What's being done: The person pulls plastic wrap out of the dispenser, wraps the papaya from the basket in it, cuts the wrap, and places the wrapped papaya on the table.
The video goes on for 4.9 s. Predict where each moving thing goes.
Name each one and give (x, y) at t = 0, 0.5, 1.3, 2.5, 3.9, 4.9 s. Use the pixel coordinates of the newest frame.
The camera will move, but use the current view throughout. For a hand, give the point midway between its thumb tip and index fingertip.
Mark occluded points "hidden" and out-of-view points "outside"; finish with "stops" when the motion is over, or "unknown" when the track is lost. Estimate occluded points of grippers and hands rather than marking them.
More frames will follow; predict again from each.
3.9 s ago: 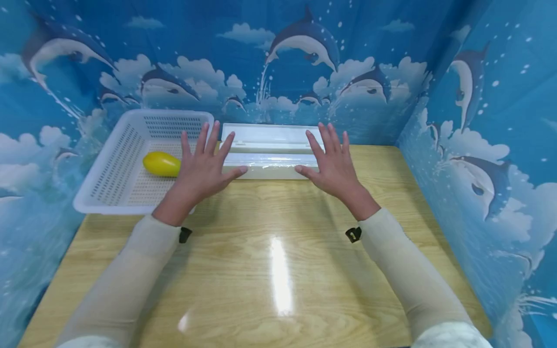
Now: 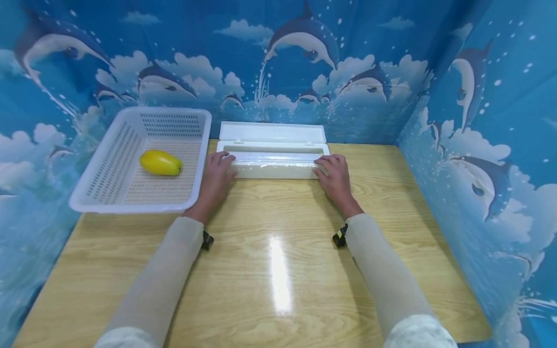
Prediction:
clear plastic wrap sheet: (273, 163) (273, 162) (274, 160) (274, 159) (275, 154) (276, 150)
left hand: (234, 164) (233, 161) (230, 157) (228, 158) (227, 143) (227, 132)
right hand: (313, 165) (314, 163) (317, 160) (321, 155) (325, 146) (329, 139)

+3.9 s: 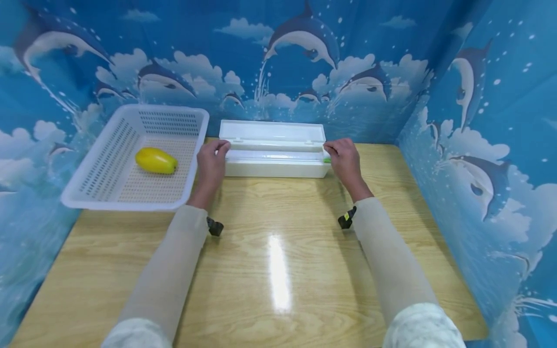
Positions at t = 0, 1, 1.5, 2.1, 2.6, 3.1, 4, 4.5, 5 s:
clear plastic wrap sheet: (274, 153) (276, 149) (276, 146) (276, 143) (276, 139) (277, 135) (276, 130) (276, 127) (276, 125)
left hand: (227, 142) (227, 131) (225, 126) (224, 122) (223, 116) (220, 109) (217, 98) (215, 94) (212, 90)
right hand: (324, 145) (329, 138) (331, 131) (334, 127) (336, 120) (337, 114) (342, 104) (345, 99) (347, 94)

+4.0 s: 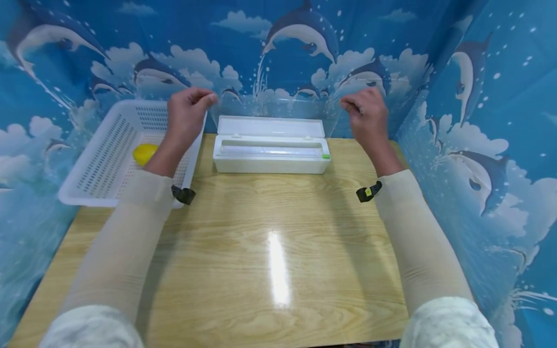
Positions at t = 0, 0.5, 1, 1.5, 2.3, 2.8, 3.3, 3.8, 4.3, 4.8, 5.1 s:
clear plastic wrap sheet: (275, 126) (275, 123) (275, 121) (275, 124) (276, 142) (274, 162) (274, 178) (273, 187) (272, 193) stops
left hand: (215, 94) (213, 90) (210, 85) (207, 95) (203, 136) (201, 171) (204, 202) (210, 222) (214, 228) (216, 238) (216, 239)
right hand: (341, 99) (344, 94) (347, 90) (350, 98) (355, 130) (353, 164) (348, 195) (342, 213) (333, 226) (328, 233) (325, 235)

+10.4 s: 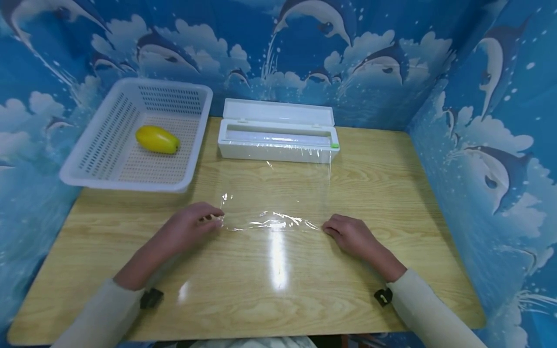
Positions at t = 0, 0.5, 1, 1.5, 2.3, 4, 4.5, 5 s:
yellow papaya: (158, 139) (158, 139) (158, 139) (158, 139) (158, 139) (166, 142) (165, 138) (166, 130)
left hand: (220, 220) (199, 172) (173, 137) (163, 124) (152, 124) (161, 137) (163, 135) (164, 125)

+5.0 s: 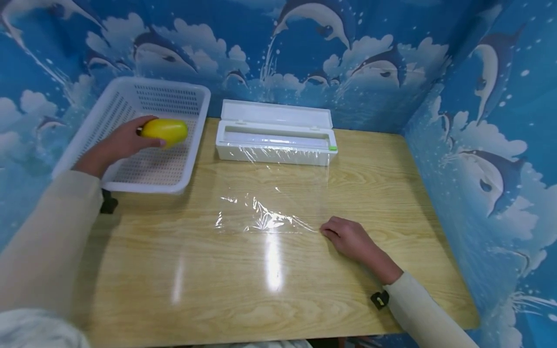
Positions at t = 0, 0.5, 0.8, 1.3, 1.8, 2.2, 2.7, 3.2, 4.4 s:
yellow papaya: (165, 131) (195, 117) (217, 125) (258, 154) (270, 172) (277, 179) (277, 181) (276, 185) (276, 188)
clear plastic wrap sheet: (272, 190) (272, 191) (273, 191) (273, 192) (274, 195) (276, 199) (279, 203) (280, 205) (279, 208)
left hand: (161, 126) (193, 114) (214, 123) (255, 152) (266, 171) (274, 178) (274, 181) (272, 184) (249, 197)

